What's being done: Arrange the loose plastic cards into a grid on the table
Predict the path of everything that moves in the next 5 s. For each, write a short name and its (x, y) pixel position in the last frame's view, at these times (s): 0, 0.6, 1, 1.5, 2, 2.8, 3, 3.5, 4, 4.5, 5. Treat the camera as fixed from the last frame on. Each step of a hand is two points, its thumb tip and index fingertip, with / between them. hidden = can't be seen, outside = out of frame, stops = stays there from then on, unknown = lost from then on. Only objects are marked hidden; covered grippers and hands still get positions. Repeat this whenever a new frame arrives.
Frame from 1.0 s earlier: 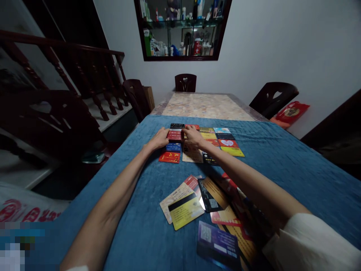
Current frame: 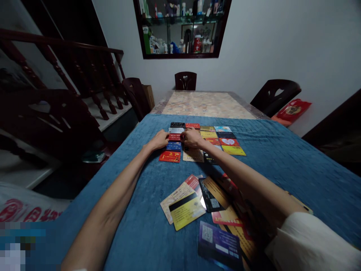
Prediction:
gold card with black stripe: (217, 193) (217, 193) (217, 193) (217, 193) (217, 193) (217, 193) (216, 192) (215, 192) (218, 187) (218, 180) (219, 177)
left hand: (168, 139)/(170, 141) (167, 139)/(169, 142) (168, 139)/(170, 139) (172, 134)/(174, 135) (186, 143)/(188, 146) (205, 191)/(217, 185) (205, 192)/(215, 183) (206, 192)/(213, 185) (209, 187)/(211, 185) (206, 176)/(210, 178) (205, 174)/(210, 175)
right hand: (182, 140)/(181, 139) (182, 140)/(181, 139) (182, 140)/(182, 138) (194, 140)/(191, 138) (213, 155)/(211, 156) (222, 200)/(220, 190) (221, 207)/(216, 189) (224, 207)/(217, 191) (228, 198)/(219, 188) (229, 185)/(224, 185) (227, 184)/(225, 184)

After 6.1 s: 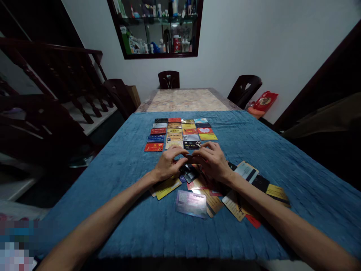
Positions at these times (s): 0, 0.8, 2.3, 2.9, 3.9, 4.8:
gold card with black stripe: (190, 157) (189, 157) (187, 151) (182, 135) (176, 123) (175, 125)
left hand: (186, 158)/(189, 155) (178, 158)/(184, 154) (180, 158)/(184, 143) (176, 143)/(179, 132) (171, 128)/(172, 124) (172, 128)/(172, 130)
right hand: (193, 157)/(192, 156) (198, 157)/(193, 155) (197, 157)/(191, 148) (191, 141)/(186, 134) (182, 127)/(181, 126) (182, 128)/(180, 128)

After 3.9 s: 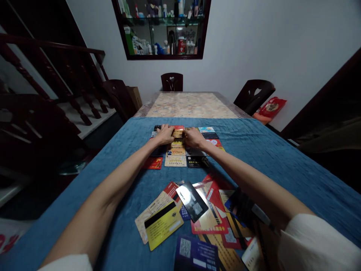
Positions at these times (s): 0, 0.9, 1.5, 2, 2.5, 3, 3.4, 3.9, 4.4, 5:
glossy black card with white print: (192, 201) (192, 201) (192, 201) (192, 201) (192, 201) (192, 201) (192, 201) (191, 200) (194, 199) (197, 195)
left hand: (172, 138)/(174, 132) (174, 138)/(174, 139) (173, 137)/(174, 140) (172, 138)/(174, 139) (172, 143)/(174, 141) (175, 158)/(178, 155) (178, 178)/(187, 176) (180, 199)/(194, 192) (183, 202)/(193, 192) (187, 194)/(190, 191)
right hand: (185, 137)/(184, 136) (185, 138)/(183, 137) (185, 136)/(183, 137) (185, 137)/(185, 137) (188, 141)/(187, 139) (193, 148)/(195, 150) (198, 177)/(197, 176) (190, 211)/(193, 194) (191, 222)/(192, 195) (201, 200)/(194, 192)

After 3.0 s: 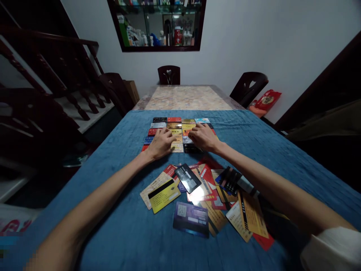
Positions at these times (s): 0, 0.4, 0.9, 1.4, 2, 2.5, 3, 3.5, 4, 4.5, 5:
glossy black card with white print: (188, 178) (188, 178) (187, 179) (189, 178) (192, 174) (192, 167) (192, 165) (191, 163) (192, 160) (189, 166) (190, 164)
left hand: (172, 145)/(176, 142) (175, 161)/(183, 160) (177, 178)/(190, 171) (180, 180)/(188, 172) (183, 172)/(186, 171) (178, 166)/(186, 166) (178, 165)/(183, 166) (176, 165)/(183, 165) (181, 165)/(186, 164) (185, 167)/(188, 165) (179, 165)/(185, 159)
right hand: (189, 136)/(190, 139) (193, 160)/(192, 160) (186, 185)/(188, 174) (186, 194)/(187, 174) (195, 177)/(189, 171) (199, 171)/(194, 169) (202, 169)/(196, 167) (202, 164)/(199, 166) (200, 160)/(196, 159) (191, 165)/(189, 164) (204, 164)/(196, 160)

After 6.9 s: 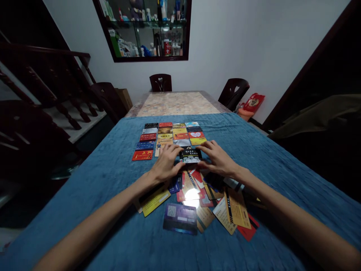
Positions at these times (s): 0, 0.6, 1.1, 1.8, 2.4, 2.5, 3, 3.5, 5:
glossy black card with white print: (190, 156) (201, 148) (204, 149) (203, 148) (204, 148) stops
silver-gray card with black stripe: (233, 183) (233, 183) (233, 183) (233, 183) (233, 183) (233, 183) (233, 183) (233, 183) (233, 175)
left hand: (182, 162)/(185, 152) (195, 153)/(195, 148) (198, 154)/(197, 151) (198, 154)/(197, 151) (199, 153)/(197, 152) (199, 153)/(197, 152) (197, 154)/(197, 153) (221, 172)/(220, 168) (229, 184)/(220, 180)
right hand: (198, 162)/(192, 149) (207, 154)/(203, 144) (208, 154)/(205, 145) (208, 153)/(206, 146) (208, 152)/(205, 147) (208, 153)/(205, 147) (208, 153)/(205, 147) (219, 153)/(215, 150) (233, 177)/(222, 168)

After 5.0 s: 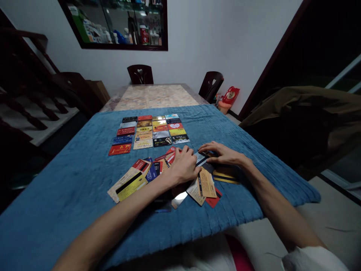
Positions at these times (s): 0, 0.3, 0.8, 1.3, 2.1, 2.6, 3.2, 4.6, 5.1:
silver-gray card with black stripe: (202, 159) (202, 158) (200, 152) (197, 150) (192, 146) (191, 146) (186, 146) (132, 126) (127, 125)
left hand: (201, 167)/(194, 165) (199, 164)/(192, 166) (191, 151)/(190, 159) (185, 151)/(190, 154) (181, 147)/(186, 145) (180, 147)/(186, 144) (173, 146)/(179, 139) (123, 132)/(127, 123) (120, 130)/(122, 126)
right hand: (204, 161)/(197, 155) (205, 162)/(198, 155) (205, 152)/(200, 152) (205, 152)/(201, 149) (202, 150)/(197, 142) (198, 149)/(196, 140) (194, 150)/(189, 140) (142, 129)/(137, 123) (136, 127)/(134, 123)

